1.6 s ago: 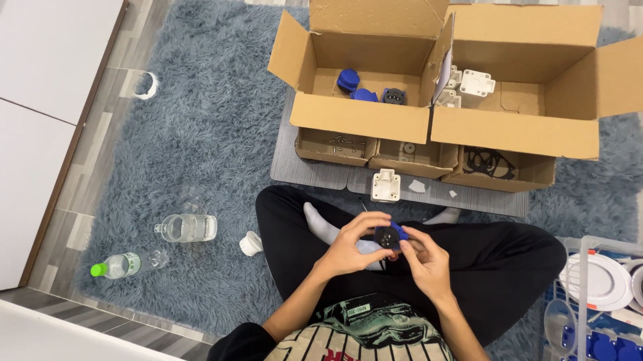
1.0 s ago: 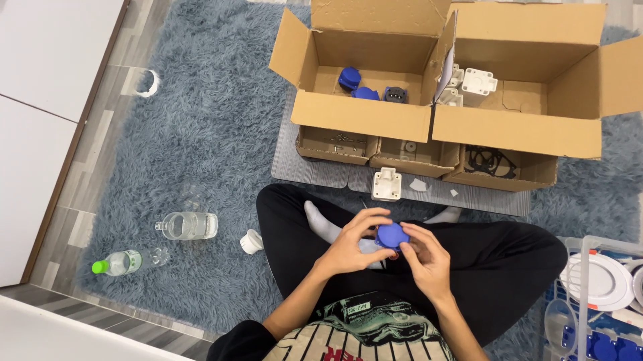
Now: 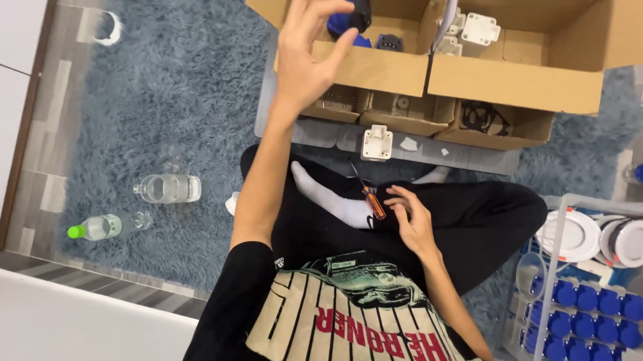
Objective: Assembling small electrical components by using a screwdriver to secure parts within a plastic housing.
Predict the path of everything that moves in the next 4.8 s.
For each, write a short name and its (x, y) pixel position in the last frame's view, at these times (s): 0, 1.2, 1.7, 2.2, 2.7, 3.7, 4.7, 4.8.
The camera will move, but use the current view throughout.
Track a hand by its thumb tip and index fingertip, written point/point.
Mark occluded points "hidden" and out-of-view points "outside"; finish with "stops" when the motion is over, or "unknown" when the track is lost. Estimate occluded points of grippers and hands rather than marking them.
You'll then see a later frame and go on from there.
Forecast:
blue and black socket insert with flip lid: (349, 17) (371, 19) stops
white plastic housing: (377, 143) (385, 192) stops
left hand: (358, 34)/(354, 14) (381, 213)/(385, 173) (381, 210)/(382, 177) (379, 205)/(379, 177) (378, 198)/(380, 173) (383, 210)/(382, 173) (380, 200)/(381, 174) (382, 206)/(383, 177)
right hand: (399, 202)/(394, 186) (400, 192)/(394, 174) (394, 199)/(394, 172) (388, 204)/(393, 171) (385, 209)/(389, 183) (397, 198)/(395, 176) (390, 201)/(397, 170) (399, 195)/(397, 170)

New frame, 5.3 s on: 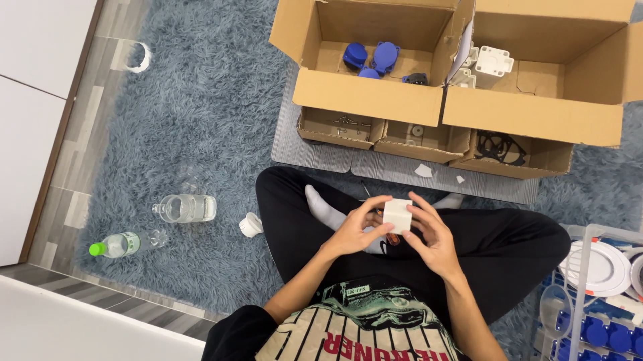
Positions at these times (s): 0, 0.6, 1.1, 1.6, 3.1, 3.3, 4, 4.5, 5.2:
white plastic housing: (398, 216) (397, 218) (395, 220) (400, 220) (494, 76) stops
left hand: (391, 229)/(391, 197) (392, 230)/(393, 201) (389, 230)/(391, 201) (395, 235)/(394, 203) (376, 227)/(376, 212) (376, 227)/(376, 214) (377, 223)/(376, 212) (377, 220)/(375, 210) (392, 200)/(396, 181)
right hand: (402, 232)/(406, 204) (403, 229)/(406, 202) (399, 237)/(406, 204) (407, 236)/(412, 203) (536, 71)/(554, 33) (530, 54)/(545, 26) (556, 87)/(585, 54) unknown

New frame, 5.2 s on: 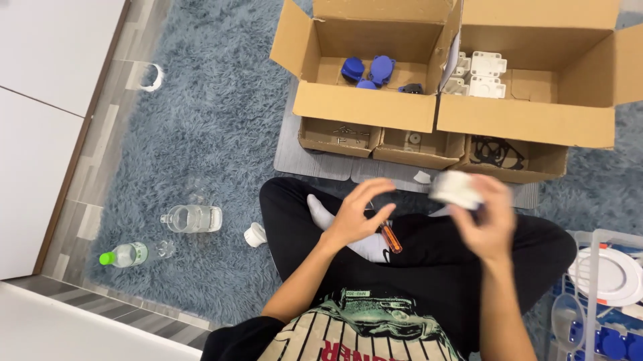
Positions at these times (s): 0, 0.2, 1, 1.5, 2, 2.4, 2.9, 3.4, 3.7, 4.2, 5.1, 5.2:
white socket assembly with blue lid: (456, 191) (397, 184) stops
small round white grommet: hidden (393, 178) (389, 176) (390, 176) (390, 176) (390, 177) (389, 177) hidden hidden hidden (401, 146) (401, 146)
left hand: (392, 207)/(395, 189) (392, 188)/(397, 167) (404, 178)/(383, 184) (396, 181)/(389, 173) (388, 180)/(395, 174) (396, 184)/(401, 177) (402, 181)/(396, 169) (392, 179)/(398, 175) (399, 169)/(398, 165) (413, 160)/(412, 156) (407, 193)/(405, 173) (407, 193)/(405, 174)
right hand: (448, 202)/(469, 185) (397, 194)/(401, 170) (392, 192)/(399, 169) (392, 193)/(398, 170) (391, 193)/(399, 170) (391, 193)/(400, 171) (390, 193)/(399, 170) (391, 192)/(398, 170) (389, 193)/(399, 171) (391, 192)/(401, 172) (380, 262)/(383, 234) (383, 258)/(383, 236)

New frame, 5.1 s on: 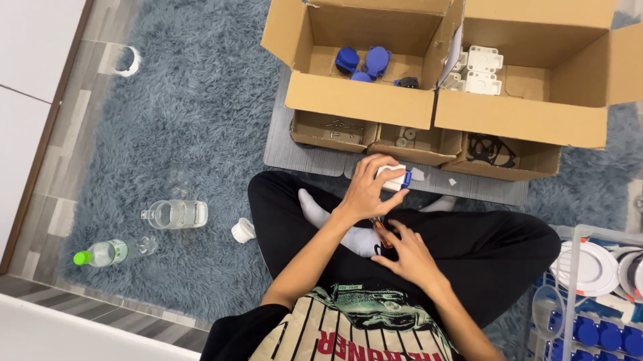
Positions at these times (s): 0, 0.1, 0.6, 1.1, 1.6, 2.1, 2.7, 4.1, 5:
orange-handled screwdriver: (379, 226) (379, 227) (416, 219) (489, 215) (486, 214) (483, 211) (477, 211) stops
right hand: (375, 257)/(379, 230) (378, 254)/(378, 232) (427, 231)/(427, 224) (527, 228)/(533, 223) (524, 225)/(529, 219) (519, 220)/(522, 214) (501, 225)/(503, 212) (506, 211)/(497, 209) (499, 226)/(507, 216)

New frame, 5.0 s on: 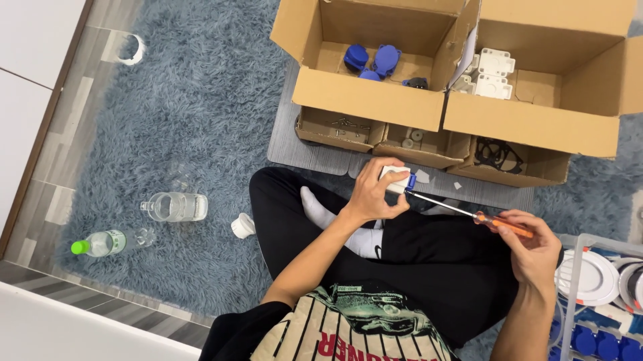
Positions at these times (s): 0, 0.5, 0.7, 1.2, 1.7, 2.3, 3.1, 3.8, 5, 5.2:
right hand: (502, 231)/(511, 221) (503, 227)/(507, 218) (502, 229)/(508, 216) (504, 229)/(515, 216) (506, 225)/(509, 216) (506, 222)/(505, 217) (504, 234)/(509, 225) (505, 234)/(515, 230) (515, 229)/(529, 226) (515, 230)/(527, 221)

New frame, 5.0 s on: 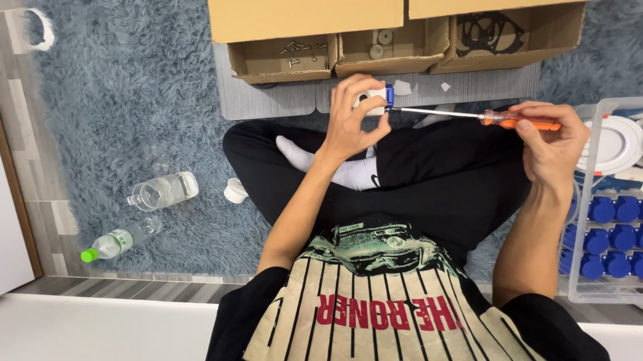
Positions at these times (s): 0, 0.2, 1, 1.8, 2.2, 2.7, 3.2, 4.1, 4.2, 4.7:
orange-handled screwdriver: (488, 117) (489, 113) (493, 115) (501, 105) (491, 107) (485, 113) (479, 116) (475, 117) stops
left hand: (385, 113)/(385, 102) (382, 113)/(382, 101) (391, 110)/(397, 98) (371, 102)/(361, 89) (390, 115)/(383, 72) (377, 120)/(385, 99) (387, 116)/(384, 102) (382, 117)/(383, 104) stops
right hand: (516, 123)/(532, 115) (516, 123)/(530, 109) (522, 121)/(525, 113) (525, 121)/(535, 107) (528, 111)/(529, 102) (522, 114)/(522, 106) (514, 116)/(514, 109) (510, 106)/(495, 109) (506, 108)/(498, 111) (510, 103)/(496, 108)

